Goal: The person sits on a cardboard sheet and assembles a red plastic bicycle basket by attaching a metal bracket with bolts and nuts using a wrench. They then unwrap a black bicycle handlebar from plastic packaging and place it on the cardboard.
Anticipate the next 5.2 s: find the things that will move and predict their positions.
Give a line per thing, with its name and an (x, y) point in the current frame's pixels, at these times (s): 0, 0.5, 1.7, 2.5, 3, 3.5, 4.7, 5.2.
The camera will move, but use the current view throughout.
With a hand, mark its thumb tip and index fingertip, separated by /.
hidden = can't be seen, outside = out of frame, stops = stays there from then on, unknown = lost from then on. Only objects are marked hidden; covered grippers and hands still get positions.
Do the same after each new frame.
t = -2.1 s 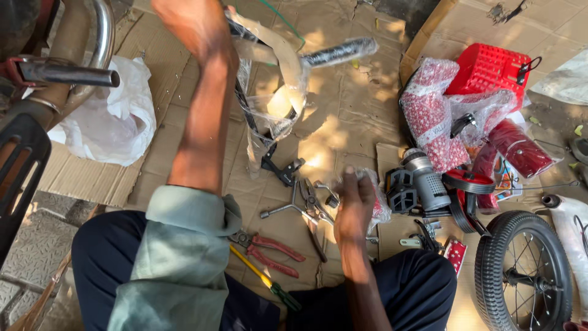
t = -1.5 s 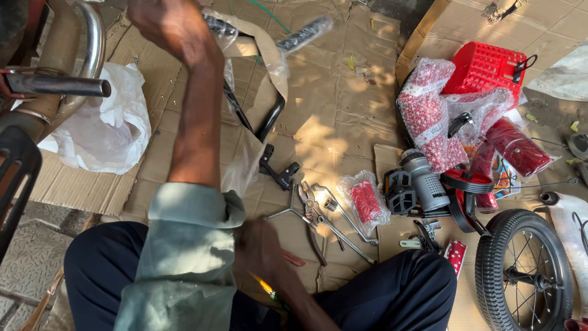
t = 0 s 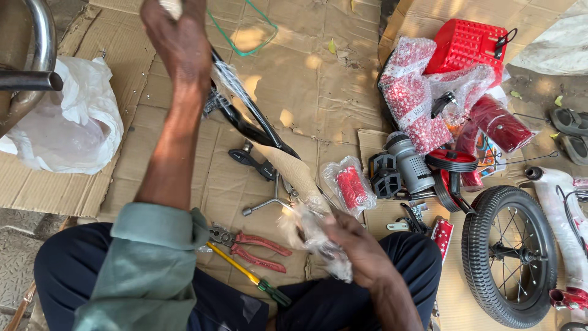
black bicycle handlebar: (246, 106) (246, 113) (252, 46) (213, 77) (187, 59) (186, 66) (192, 78) (226, 85)
clear plastic and brown paper wrapping: (311, 216) (300, 188) (299, 114) (279, 104) (247, 233) (199, 159) (284, 172) (271, 226)
left hand: outside/(185, 6) outside (187, 67)/(213, 88) (195, 32)/(176, 12) outside outside (186, 12)/(166, 5) (202, 19)/(178, 10)
right hand: (327, 215)/(324, 203) (330, 228)/(340, 201) (300, 162)/(313, 141) (312, 98)/(296, 83) (265, 207)/(256, 199) (193, 123)/(203, 101) (316, 162)/(316, 157) (263, 186)/(266, 171)

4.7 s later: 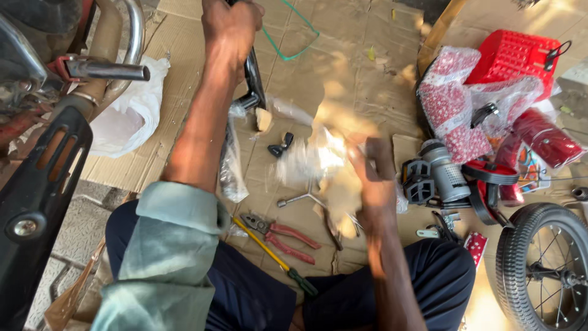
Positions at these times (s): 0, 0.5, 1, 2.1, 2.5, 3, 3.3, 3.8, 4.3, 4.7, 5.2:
black bicycle handlebar: (250, 74) (281, 80) (269, 34) (250, 20) (244, 13) (224, 20) (231, 23) (240, 32) (263, 47) (264, 49) (278, 33)
clear plastic and brown paper wrapping: (326, 165) (310, 215) (355, 137) (303, 136) (280, 112) (295, 115) (280, 113) (289, 120) (340, 112) (357, 139) (330, 144)
left hand: (252, 13)/(235, 7) (267, 20)/(248, 11) outside/(233, 25) outside/(199, 11) outside/(206, 10) outside/(185, 18) (201, 3)/(200, 27) (215, 9)/(216, 31) (254, 19)/(253, 37) (245, 10)/(235, 33) outside/(262, 21)
right hand: (359, 159)/(359, 154) (308, 176)/(309, 164) (367, 114)/(373, 112) (289, 125)/(285, 119) (276, 75)/(280, 77) (299, 82)/(305, 66) (289, 75)/(287, 77) (298, 81)/(296, 86) (362, 68)/(363, 70) (347, 126)/(343, 123) (325, 112)/(334, 107)

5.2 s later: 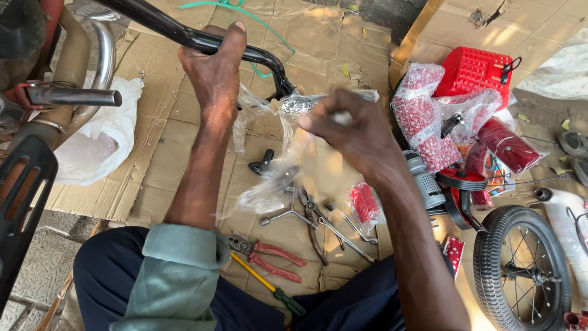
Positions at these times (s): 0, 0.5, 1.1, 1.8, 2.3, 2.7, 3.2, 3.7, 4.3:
black bicycle handlebar: (253, 59) (253, 62) (240, 55) (233, 59) (224, 72) (216, 83) (199, 87) (212, 86) (236, 116)
clear plastic and brown paper wrapping: (308, 161) (283, 158) (309, 170) (321, 141) (370, 101) (317, 142) (299, 167) (316, 164) (316, 164)
left hand: (237, 28)/(237, 47) (242, 33)/(236, 58) (213, 22)/(189, 12) (193, 15)/(167, 3) unknown
right hand: (301, 132)/(310, 126) (279, 117)/(278, 117) (327, 166)/(319, 161) (336, 132)/(332, 140) (382, 103)/(381, 97) (306, 157)/(323, 147) (294, 184)/(311, 176) (259, 156)/(256, 121) (394, 163)/(406, 173)

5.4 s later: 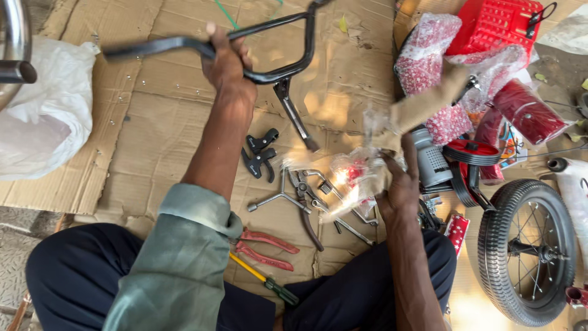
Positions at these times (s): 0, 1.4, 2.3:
black bicycle handlebar: (271, 60) (221, 99) (221, 99)
clear plastic and brown paper wrapping: (381, 156) (248, 167) (181, 169)
white plastic bag: (44, 115) (44, 115) (171, 143)
left hand: (212, 23)/(231, 35) (105, 138)/(70, 146) (197, 204)/(162, 149)
right hand: (385, 159)/(400, 135) (305, 148)/(329, 144) (202, 166)/(202, 148)

